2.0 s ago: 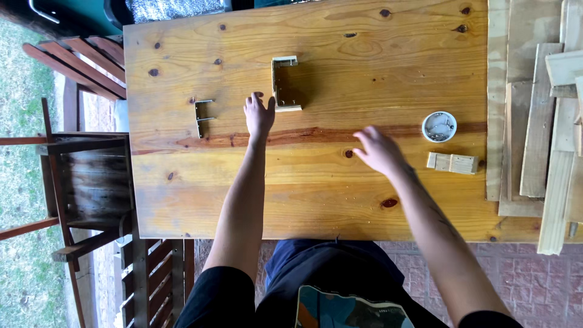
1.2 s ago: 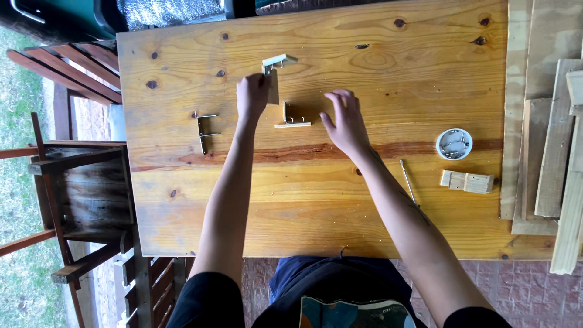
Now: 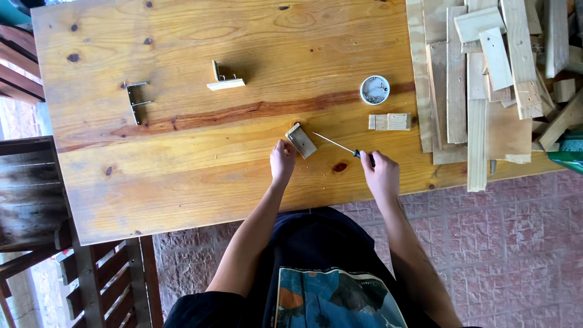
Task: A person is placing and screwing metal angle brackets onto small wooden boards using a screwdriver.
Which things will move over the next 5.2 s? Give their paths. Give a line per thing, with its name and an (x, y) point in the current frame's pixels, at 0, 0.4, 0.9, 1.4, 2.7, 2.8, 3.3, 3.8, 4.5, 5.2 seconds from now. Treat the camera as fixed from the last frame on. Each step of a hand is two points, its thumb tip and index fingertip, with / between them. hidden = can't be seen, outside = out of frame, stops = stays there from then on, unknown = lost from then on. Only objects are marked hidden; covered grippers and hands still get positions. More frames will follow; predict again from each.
screwdriver with green and black handle: (347, 149) (324, 155) (322, 152) (324, 150) (306, 140) stops
left hand: (293, 149)/(291, 147) (300, 149)/(301, 144) stops
right hand: (359, 153)/(368, 161) (332, 155)/(351, 164) (331, 153)/(349, 161) (335, 150)/(353, 160) (323, 121)/(327, 151) (328, 119)/(331, 152) (310, 141)/(328, 152) (316, 142)/(312, 133) (316, 143)/(317, 131) (314, 138)/(312, 128)

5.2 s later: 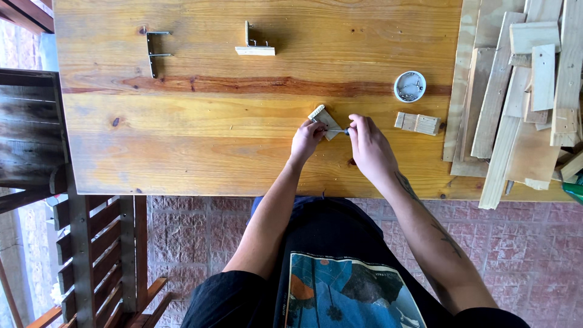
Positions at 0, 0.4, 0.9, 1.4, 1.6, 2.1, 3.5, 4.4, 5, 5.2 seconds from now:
screwdriver with green and black handle: (343, 131) (344, 133) (364, 146) (369, 140) (371, 143) (371, 143) (355, 126) (348, 122) (349, 121) (348, 115)
small wooden board with holes: (316, 112) (317, 112) (322, 110) (322, 111) (322, 111) (322, 111) (326, 109) stops
left hand: (324, 133)/(326, 127) (324, 134)/(326, 127) (325, 133)/(323, 129) (334, 154)/(334, 152) (344, 157)/(345, 148) (342, 148)/(344, 138) (324, 144)/(327, 124) stops
right hand: (352, 129)/(350, 118) (349, 138)/(347, 130) (374, 162)/(379, 159) (365, 158)/(376, 150) (345, 157)/(346, 147) (395, 103)/(393, 104) (361, 121)/(371, 132) (355, 119)/(364, 124) (353, 117)/(362, 123) (341, 110)/(356, 113)

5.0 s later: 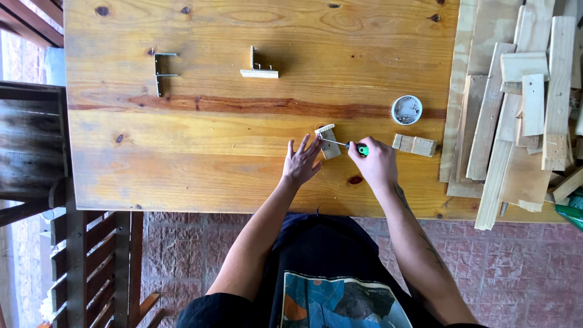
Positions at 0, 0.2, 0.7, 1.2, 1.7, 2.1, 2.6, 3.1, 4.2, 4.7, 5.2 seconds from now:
screwdriver with green and black handle: (346, 145) (346, 140) (338, 133) (338, 137) hidden hidden hidden (332, 140) (339, 133) (374, 150) (365, 164)
left hand: (320, 161)/(324, 141) (320, 162)/(323, 141) (319, 162)/(324, 141) (318, 163)/(325, 141) (318, 163)/(325, 142) (318, 162)/(324, 141) (318, 163)/(325, 141) (317, 164)/(323, 142) (319, 163)/(323, 141) (318, 163)/(324, 142) (336, 185)/(341, 174)
right hand: (350, 141)/(359, 147) (339, 135)/(353, 138) (332, 123)/(347, 138) (341, 137)/(355, 130) (343, 147)/(340, 137) (328, 139)/(337, 135) (331, 135)/(341, 133) (332, 144)/(332, 127) (343, 127)/(342, 118) (376, 162)/(377, 160) (354, 171)/(363, 163)

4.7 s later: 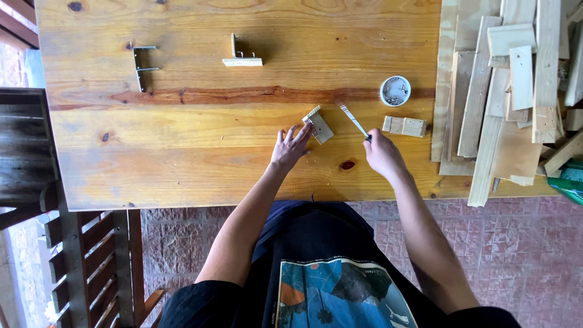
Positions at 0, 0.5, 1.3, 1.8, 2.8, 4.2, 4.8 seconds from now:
screwdriver with green and black handle: (362, 130) (355, 146) (362, 137) (362, 137) (362, 137) (331, 129) (331, 127)
small wooden board with holes: (322, 129) (319, 129) (319, 129) (318, 127) (406, 147) stops
small wooden board with holes: (312, 114) (310, 114) (313, 113) (288, 118) (303, 136) (306, 118) (305, 114)
metal angle bracket: (311, 124) (312, 126) (314, 125) (296, 131) (305, 145) (311, 124) (310, 120)
left hand: (308, 149)/(312, 127) (326, 169)/(331, 158) (310, 128)/(312, 101) (287, 126)/(281, 116) (302, 141)/(289, 133) (307, 128)/(306, 123) (306, 124)/(304, 120)
right hand: (365, 143)/(366, 141) (344, 155)/(353, 146) (395, 94)/(396, 93) (315, 139)/(329, 118) (355, 158)/(366, 152) (337, 132)/(341, 133) (335, 129)/(340, 130)

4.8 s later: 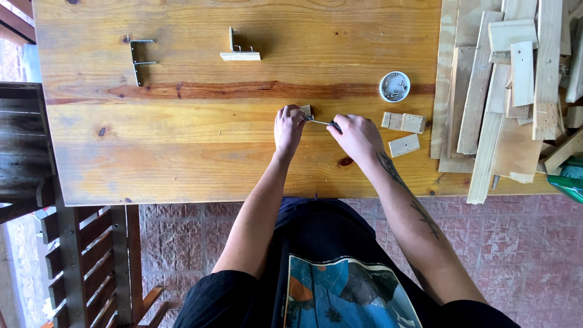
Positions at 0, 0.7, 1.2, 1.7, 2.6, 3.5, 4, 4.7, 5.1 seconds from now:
screwdriver with green and black handle: (329, 124) (324, 110) (313, 112) (312, 114) (308, 118) (315, 116) (372, 113) (365, 140) (365, 140)
left hand: (305, 121)/(303, 117) (306, 121)/(304, 118) (305, 122)/(303, 118) (306, 122)/(303, 118) (307, 121)/(305, 118) (307, 120)/(305, 115) (307, 118)/(305, 112) (338, 167)/(337, 156) (322, 141)/(323, 127)
right hand: (333, 126)/(338, 127) (318, 98)/(325, 90) (313, 97)/(333, 112) (319, 116)/(316, 106) (316, 116)/(309, 106) (322, 116)/(316, 108) (375, 129)/(382, 127) (339, 161)/(340, 160) (384, 103)/(383, 103)

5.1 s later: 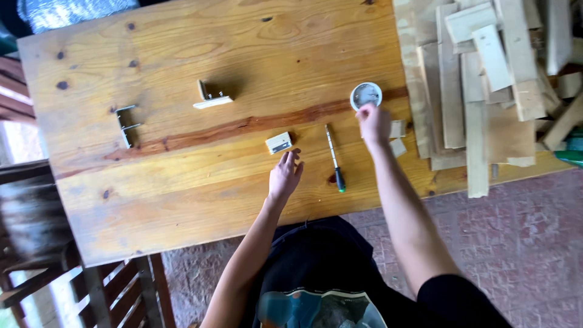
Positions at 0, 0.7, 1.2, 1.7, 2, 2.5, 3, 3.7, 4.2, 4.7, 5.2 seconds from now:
screwdriver with green and black handle: (335, 162) (330, 158) (289, 157) (280, 159) (257, 154) hidden hidden hidden hidden hidden (258, 156)
left hand: (303, 162)/(301, 150) (277, 153)/(275, 145) (283, 148)/(278, 147) (283, 149)/(277, 148) (284, 148)/(276, 148) (284, 147)/(277, 142) (284, 146)/(279, 143) (284, 145)/(280, 142) (284, 147)/(278, 143) stops
right hand: (358, 113)/(357, 113) (336, 172)/(344, 170) (313, 155)/(315, 150) (309, 156)/(308, 151) (284, 147)/(285, 132) (271, 140)/(280, 139) (264, 148)/(270, 136) (262, 147)/(265, 138) (270, 144)/(266, 136) (272, 148)/(268, 140) (296, 147)/(296, 140)

